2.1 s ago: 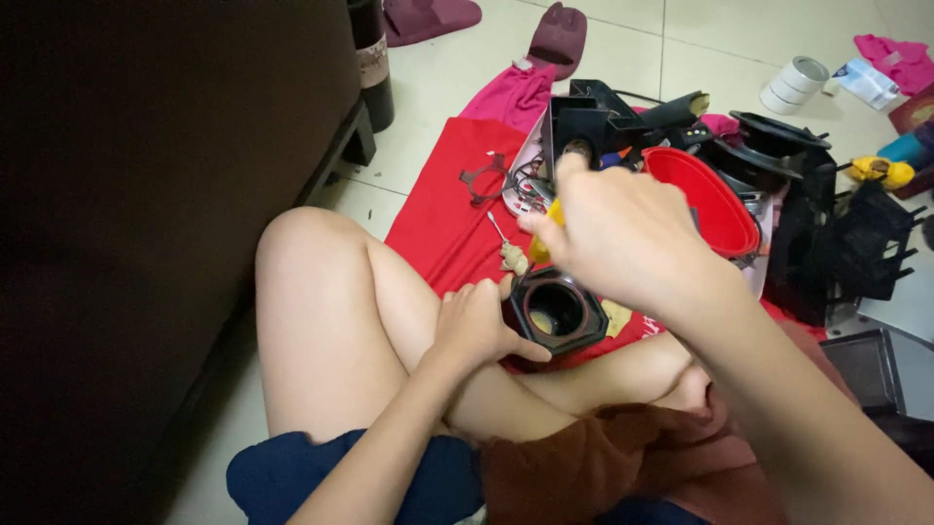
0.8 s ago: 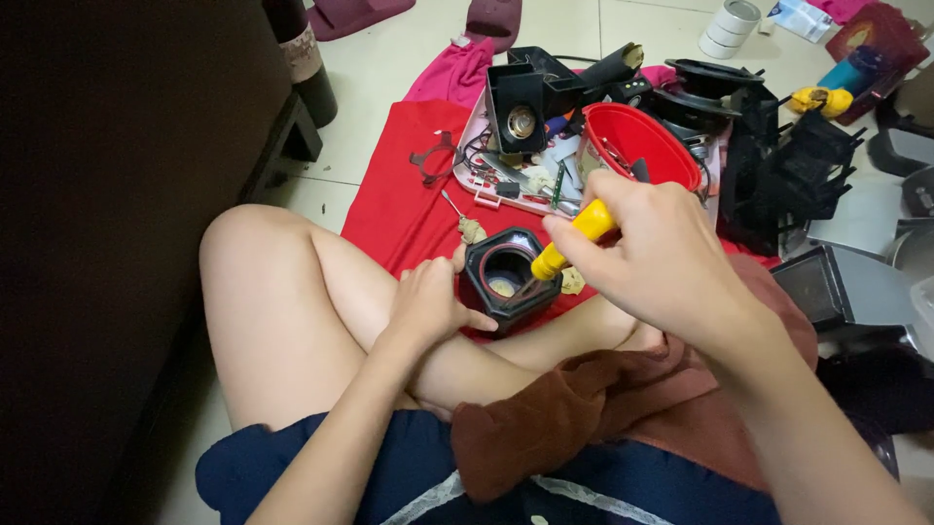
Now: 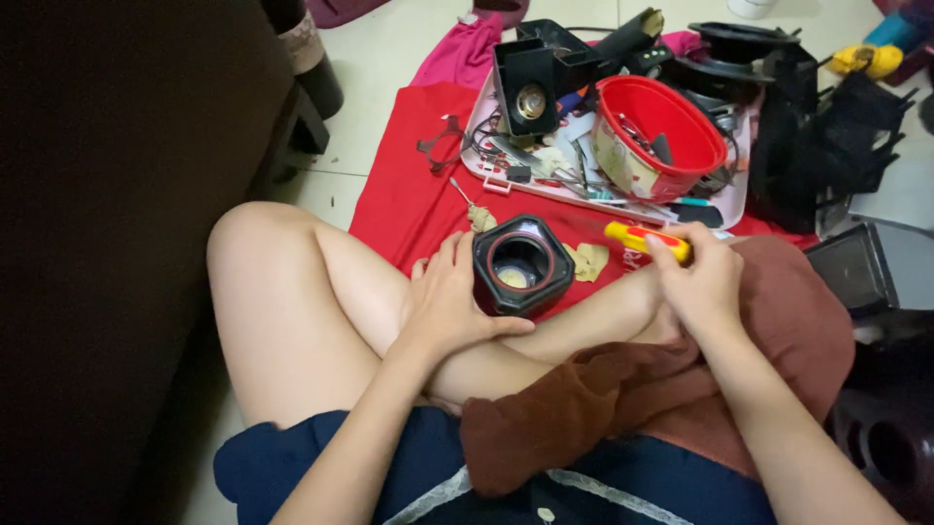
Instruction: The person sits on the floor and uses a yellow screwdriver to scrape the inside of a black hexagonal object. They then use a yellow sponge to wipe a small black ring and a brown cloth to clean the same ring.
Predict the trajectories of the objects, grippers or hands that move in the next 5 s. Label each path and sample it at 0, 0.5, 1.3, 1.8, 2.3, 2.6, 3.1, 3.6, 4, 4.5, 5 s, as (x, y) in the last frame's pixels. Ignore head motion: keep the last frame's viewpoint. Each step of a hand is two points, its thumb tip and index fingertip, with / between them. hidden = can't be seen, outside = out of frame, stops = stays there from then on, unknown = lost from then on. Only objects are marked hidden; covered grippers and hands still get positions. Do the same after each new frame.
yellow and red screwdriver: (630, 236) (611, 248) (607, 251) (605, 251) (602, 253) (607, 247) (511, 332) (519, 349) stops
black hexagonal speaker housing: (521, 265) (550, 264) (435, 235) (400, 239) stops
small black ring with tabs: (442, 146) (442, 146) (442, 146) (454, 135) (455, 166) (452, 167) (469, 223) (496, 276) (504, 280) stops
yellow sponge scrap: (591, 262) (591, 262) (591, 262) (591, 262) (591, 262) (591, 262) (591, 262) (569, 261) (569, 275) (579, 274) (579, 257)
left hand: (531, 331)/(470, 230) (548, 315)/(508, 222) (457, 283)/(393, 194) (476, 176)/(450, 157) (470, 201)/(452, 193) (448, 195)/(445, 178) (456, 211)/(462, 216) (462, 229)/(535, 266) (512, 250)/(529, 271) stops
right hand: (649, 245)/(664, 234) (633, 264)/(643, 244) (629, 269)/(637, 247) (627, 269)/(635, 249) (624, 268)/(633, 249) (627, 256)/(636, 255) (550, 365)/(534, 343) (574, 270)/(575, 254) (558, 261)/(561, 257) (580, 285)/(586, 244) (588, 266)/(588, 257)

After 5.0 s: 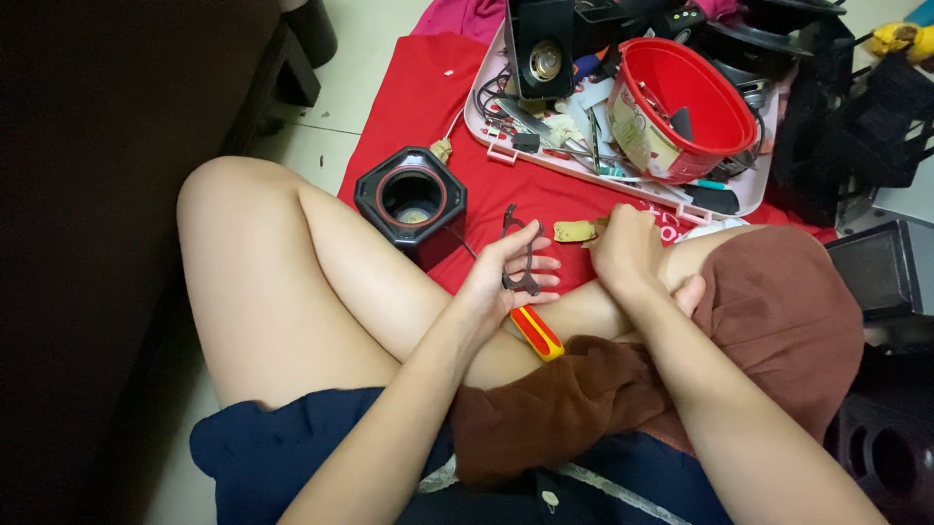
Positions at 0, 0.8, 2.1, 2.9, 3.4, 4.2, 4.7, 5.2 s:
small black ring with tabs: (520, 251) (522, 252) (527, 256) (541, 262) (540, 260) (545, 247) (534, 235) (526, 257)
yellow sponge scrap: (597, 230) (615, 202) (587, 223) (564, 263) (562, 269) (552, 272) (559, 274) (562, 275)
yellow sponge scrap: (574, 230) (594, 199) (537, 207) stops
left hand: (535, 224)/(548, 244) (538, 224)/(549, 245) (517, 233)/(528, 237) (526, 236)/(541, 237) (522, 231)/(537, 235) (537, 223)/(551, 231) (516, 214)/(531, 209) (526, 218)/(540, 228)
right hand: (607, 241)/(607, 231) (597, 204)/(606, 187) (596, 223)/(587, 215) (572, 243)/(589, 233) (565, 260)/(581, 252) (558, 270)/(573, 261) (564, 263)/(574, 248) (563, 262)/(570, 254)

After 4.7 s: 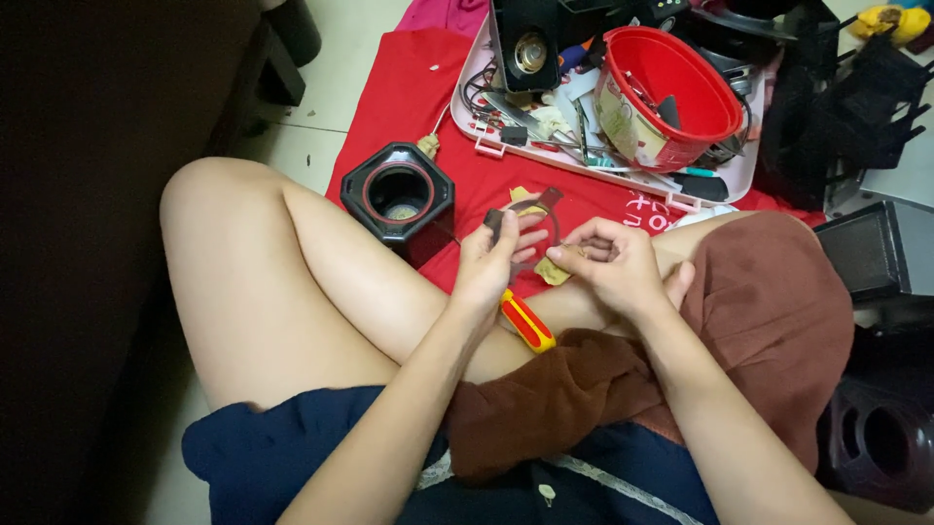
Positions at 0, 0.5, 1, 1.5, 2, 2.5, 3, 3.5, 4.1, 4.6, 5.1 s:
small black ring with tabs: (525, 230) (518, 253) (521, 250) (522, 250) (523, 248) (523, 243) (525, 243) (524, 244) (525, 243) (543, 241) (551, 229)
yellow sponge scrap: (552, 270) (555, 271) (546, 275) (545, 277) (550, 271) (571, 253) (544, 268) (537, 266) (541, 267) (577, 238) (561, 249)
left hand: (507, 210)/(522, 206) (518, 214)/(531, 224) (509, 208)/(525, 210) (514, 209)/(526, 211) (512, 208)/(528, 211) (506, 206)/(522, 210) (503, 207)/(524, 213) (517, 211)/(523, 217) (521, 209)/(529, 215) (546, 233)/(544, 220) (530, 209)/(554, 213)
right hand: (556, 258)/(565, 243) (555, 257)/(561, 249) (539, 270)/(548, 257) (542, 270)/(553, 257) (548, 266)/(558, 255) (556, 251)/(565, 243) (532, 266)/(543, 251) (515, 273)/(522, 256) (529, 265)/(536, 250) (564, 234)/(571, 225) (519, 248)/(527, 256)

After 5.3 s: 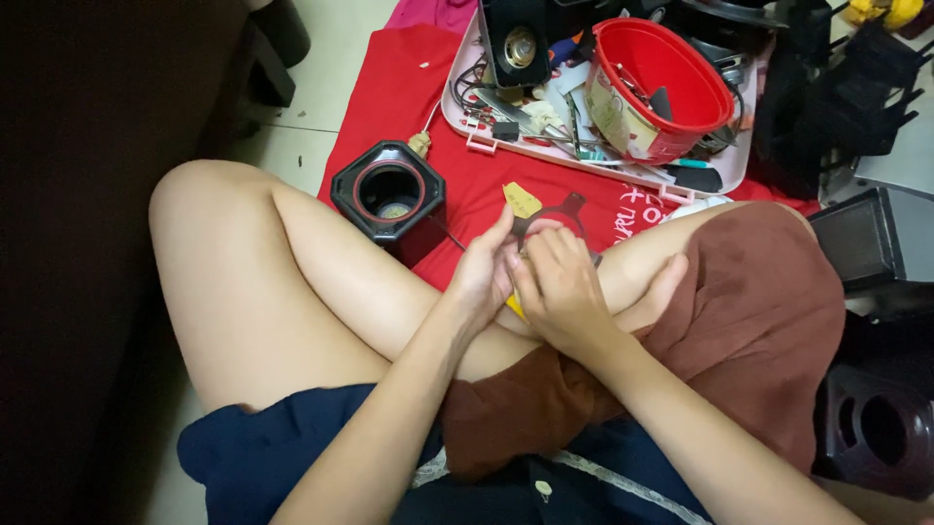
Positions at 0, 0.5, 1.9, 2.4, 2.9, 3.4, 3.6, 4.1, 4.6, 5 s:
small black ring with tabs: (555, 230) (555, 234) (549, 237) (552, 240) (565, 238) (570, 241) (583, 240) (564, 246) (559, 241) (586, 267)
yellow sponge scrap: (548, 252) (530, 265) (543, 270) hidden hidden hidden hidden hidden hidden hidden
left hand: (513, 202)/(545, 212) (508, 211)/(529, 235) (509, 204)/(527, 232) (516, 210)/(531, 237) (532, 200)/(550, 231) (541, 208)/(554, 233) (545, 214)/(559, 233) (679, 259)/(665, 239) (652, 238)/(645, 228) (618, 184)/(605, 189)
right hand: (503, 255)/(520, 265) (510, 260)/(524, 260) (509, 263)/(518, 262) (517, 257)/(526, 259) (532, 248)/(539, 247) (529, 249)/(532, 244) (528, 259)/(534, 256) (509, 267)/(521, 268) (512, 265)/(522, 266) (525, 272)/(539, 280)

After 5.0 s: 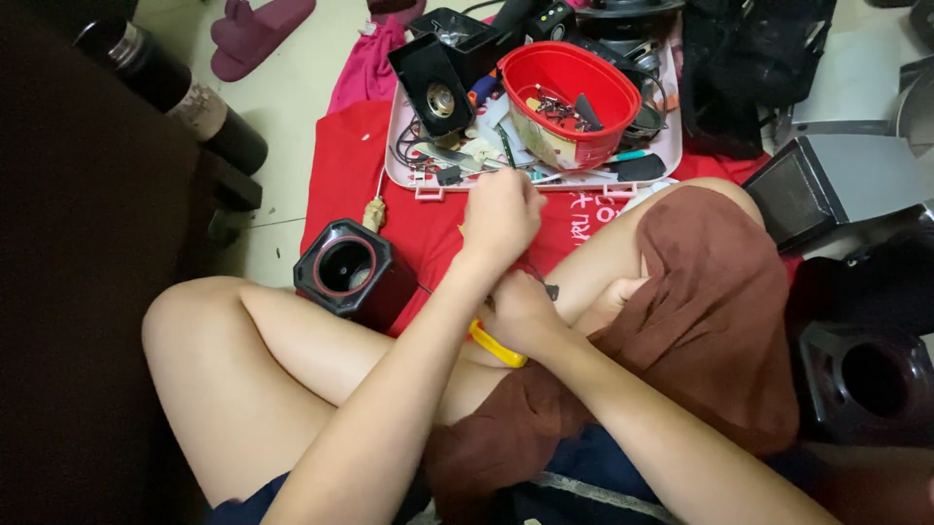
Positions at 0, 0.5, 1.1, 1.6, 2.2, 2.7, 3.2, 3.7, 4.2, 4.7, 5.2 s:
small black ring with tabs: (534, 283) (507, 266) (519, 273) (516, 267) (513, 264) (504, 266) (501, 270) (512, 256) (446, 310) (447, 305) (463, 336)
left hand: (538, 197)/(529, 204) (604, 253)/(592, 245) (346, 193)/(326, 191) (395, 169)/(396, 183) (659, 249)/(661, 216) (704, 216)/(690, 185) (706, 213)/(725, 180) (657, 203)/(637, 190) (404, 270)/(459, 254) (403, 275)/(467, 265) (438, 277)/(471, 276)
right hand: (476, 303)/(493, 307) (465, 307)/(478, 300) (475, 303)/(484, 299) (476, 302)/(484, 296) (470, 303)/(477, 297) (462, 291)/(466, 288) (465, 305)/(466, 302) (470, 282)/(474, 279) (419, 340)/(423, 333) (411, 340)/(427, 347) (425, 298)/(453, 312)

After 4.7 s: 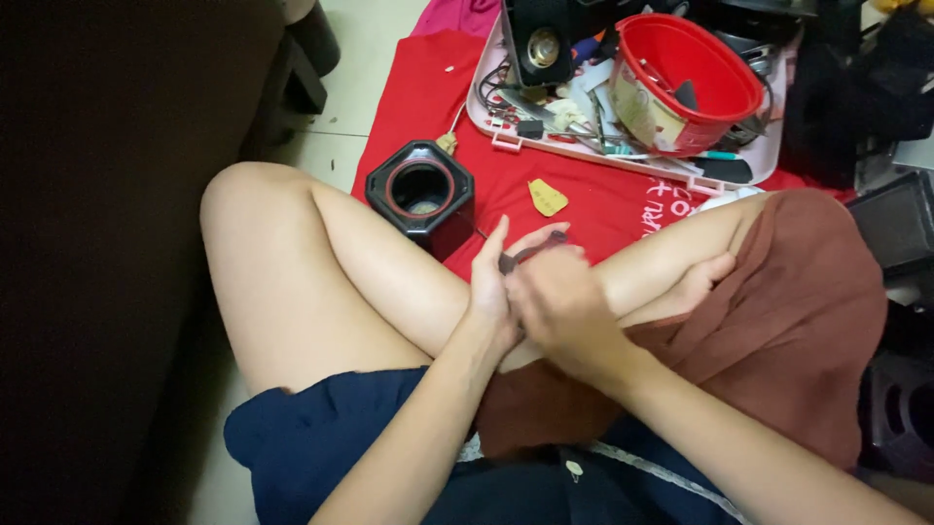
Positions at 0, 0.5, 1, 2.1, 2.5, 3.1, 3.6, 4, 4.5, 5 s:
small black ring with tabs: (533, 255) (531, 292) (533, 296) (535, 289) (536, 289) (550, 286) (554, 286) (546, 290) stops
yellow sponge scrap: hidden (532, 264) hidden hidden hidden (590, 244) (599, 248) (543, 237) (537, 247) (524, 267)
left hand: (502, 214)/(561, 222) (525, 228)/(555, 237) (525, 229)/(552, 247) (523, 221)/(565, 233) (528, 221)/(565, 234) (525, 215)/(572, 233) (526, 219)/(571, 235) (531, 217)/(570, 233) (530, 221)/(573, 230) (526, 216)/(580, 228)
right hand: (513, 272)/(526, 283) (533, 237)/(553, 258) (524, 244)/(544, 264) (530, 243)/(549, 261) (537, 236)/(557, 257) (566, 215)/(589, 249) (572, 222)/(596, 258) (545, 240)/(566, 256) (540, 245)/(558, 261) (520, 266)/(540, 279)

